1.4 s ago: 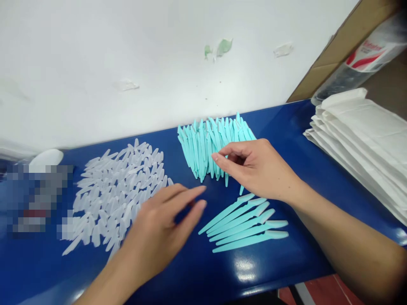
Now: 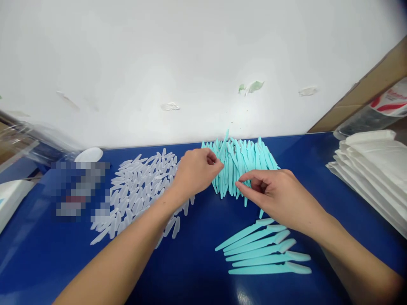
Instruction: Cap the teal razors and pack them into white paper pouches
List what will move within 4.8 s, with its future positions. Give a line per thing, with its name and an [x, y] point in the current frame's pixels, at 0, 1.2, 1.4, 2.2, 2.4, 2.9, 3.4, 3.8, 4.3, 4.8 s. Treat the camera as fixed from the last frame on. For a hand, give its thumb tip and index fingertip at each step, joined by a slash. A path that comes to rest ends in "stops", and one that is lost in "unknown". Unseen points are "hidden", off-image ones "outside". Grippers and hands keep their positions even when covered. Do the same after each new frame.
teal razor: [225, 152] [183, 177] [184, 181] [187, 182] [200, 188] [221, 220] [226, 224] [229, 223] [230, 232] [232, 239]
translucent razor cap: hidden [216, 197] [222, 187] [217, 184] [222, 189] [243, 215] [250, 217] [254, 215] [258, 220] [256, 223]
left hand: [215, 162]/[215, 167] [154, 179]/[158, 174] [156, 181]/[159, 177] [160, 183]/[161, 179] [173, 188]/[175, 186] [211, 219]/[219, 223] [224, 227]/[231, 229] [231, 231]/[238, 232] [233, 236]/[243, 233] [173, 237]/[168, 238]
right hand: [238, 183]/[240, 189] [214, 205]/[210, 204] [224, 189]/[221, 191] [226, 192]/[217, 187] [224, 195]/[215, 191] [245, 188]/[240, 179] [257, 168]/[253, 176] [257, 168]/[252, 174] [255, 171]/[251, 180] [246, 179]/[240, 178]

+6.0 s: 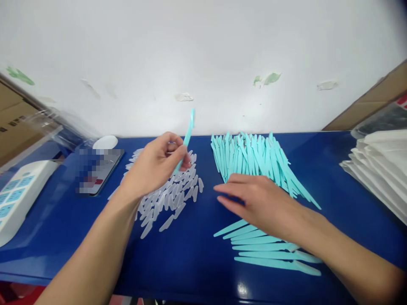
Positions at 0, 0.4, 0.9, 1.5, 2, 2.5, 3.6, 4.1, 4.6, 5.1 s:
teal razor: [186, 144] [165, 144] [168, 156] [194, 178] [204, 184] [222, 208] [237, 219] [237, 219] [238, 217] [238, 215]
translucent razor cap: [180, 210] [177, 217] [193, 201] [227, 180] [227, 185] [241, 201] [256, 205] stops
left hand: [189, 146]/[187, 150] [160, 147]/[170, 151] [164, 156]/[165, 166] [189, 178]/[187, 187] [201, 185]/[199, 194] [217, 210]/[214, 224] [214, 193]/[214, 192] [198, 179]/[197, 183] [241, 243]/[249, 246] [232, 238]/[245, 238]
right hand: [222, 195]/[216, 195] [195, 221]/[189, 222] [202, 201]/[199, 206] [230, 185]/[228, 192] [229, 191]/[228, 195] [248, 188]/[262, 200] [251, 174]/[253, 185] [248, 173]/[259, 188] [250, 170]/[256, 184] [251, 171]/[252, 181]

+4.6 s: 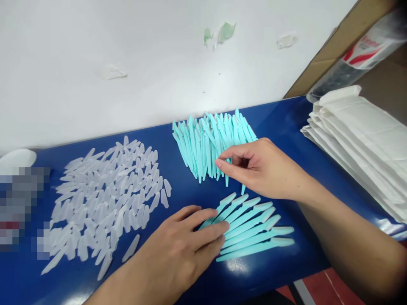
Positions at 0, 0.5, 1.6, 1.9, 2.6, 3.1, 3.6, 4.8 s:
teal razor: [213, 216] [213, 212] [207, 222] stops
teal razor: hidden hidden hidden hidden hidden [197, 159] [159, 166] [175, 175]
translucent razor cap: [131, 247] [131, 247] [135, 245] [175, 225] [220, 159] [222, 149] [206, 153] [201, 161]
left hand: [219, 248]/[228, 244] [209, 243]/[224, 235] [126, 261]/[128, 260] [164, 233]/[169, 232] [203, 160]/[195, 171] [198, 163]/[193, 174] [131, 187]/[154, 166] [149, 198]/[170, 168]
right hand: [216, 163]/[226, 176] [217, 163]/[222, 173] [185, 213]/[190, 214] [176, 235]/[177, 231] [221, 156]/[234, 172] [222, 148]/[235, 162] [204, 144]/[212, 164] [202, 153]/[206, 174]

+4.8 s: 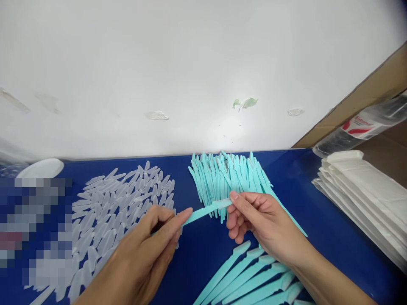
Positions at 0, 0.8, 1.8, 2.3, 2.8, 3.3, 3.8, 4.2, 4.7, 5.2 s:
teal razor: [221, 274] [221, 274] [221, 274] [221, 274] [221, 274] [221, 274] [221, 274] [221, 274] [221, 274] [226, 257]
teal razor: [198, 214] [179, 217] [202, 243] [203, 243] [169, 205] [203, 209] [163, 169] hidden hidden hidden
translucent razor cap: [223, 202] [226, 202] [229, 235] [228, 237] [174, 177] [217, 177] hidden hidden hidden hidden
white paper pouch: [366, 190] [366, 190] [366, 190] [306, 208] [271, 218] [254, 222] [239, 201] [241, 187] [285, 158] [248, 182]
left hand: [170, 235]/[196, 207] [164, 221]/[174, 213] [189, 251]/[197, 250] [188, 249]/[198, 253] [163, 217]/[166, 220] [201, 220]/[199, 225] [175, 193]/[169, 190] unknown
right hand: [227, 196]/[227, 217] [230, 196]/[229, 217] [264, 213]/[263, 210] unknown

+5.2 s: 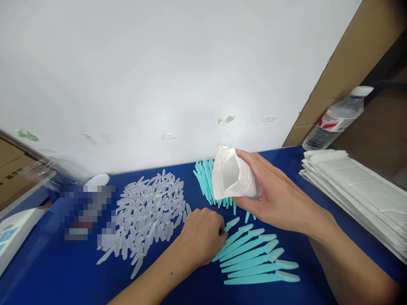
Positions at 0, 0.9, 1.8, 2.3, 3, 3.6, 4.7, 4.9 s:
teal razor: [234, 238] [234, 238] [175, 199] hidden hidden hidden hidden hidden
teal razor: [223, 232] [224, 178] hidden hidden hidden hidden hidden hidden
translucent razor cap: [245, 227] [245, 227] [166, 161] hidden hidden hidden hidden hidden
white paper pouch: [235, 175] [236, 174] [237, 176] [237, 174] [241, 171] [240, 174] [236, 181] [244, 171]
capped teal razor: [238, 244] [238, 244] [238, 244] [238, 244] [222, 229] hidden hidden hidden
capped teal razor: [247, 247] [247, 247] [247, 247] [247, 247] [247, 247] [247, 247] [188, 146] hidden
left hand: [222, 233]/[223, 240] [210, 186]/[200, 173] [179, 192]/[170, 175] [211, 188]/[202, 166] [216, 235]/[223, 236] [221, 180]/[204, 154] [209, 166]/[207, 163] [225, 193]/[219, 180]
right hand: [238, 193]/[229, 153] [232, 191]/[227, 154] [234, 196]/[233, 148] [231, 197]/[241, 141] [237, 190]/[246, 139] [233, 196]/[244, 138] [232, 202]/[236, 144] [236, 195]/[248, 136]

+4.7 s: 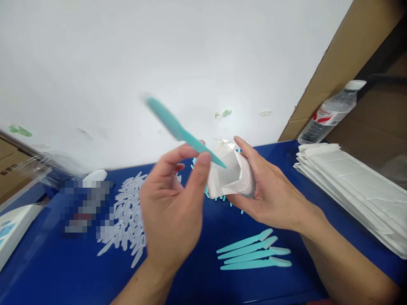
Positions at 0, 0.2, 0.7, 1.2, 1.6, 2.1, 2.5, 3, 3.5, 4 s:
white paper pouch: [231, 171] [240, 162] [253, 154] [238, 167] [241, 164] [245, 161] [237, 171] [253, 158] [248, 164] [257, 168]
capped teal razor: [249, 249] [249, 249] [249, 249] [249, 249] [249, 249] [242, 232] hidden [224, 166] [266, 186] hidden
left hand: [205, 155]/[203, 153] [221, 182]/[215, 169] [242, 240]/[243, 241] unknown
right hand: [228, 192]/[232, 135] [232, 186]/[244, 128] [242, 176]/[258, 119] [233, 190]/[241, 133] [234, 188]/[244, 129] [238, 186]/[247, 128] [232, 194]/[239, 133] [239, 185]/[254, 124] [232, 199]/[243, 129] [234, 196]/[246, 127]

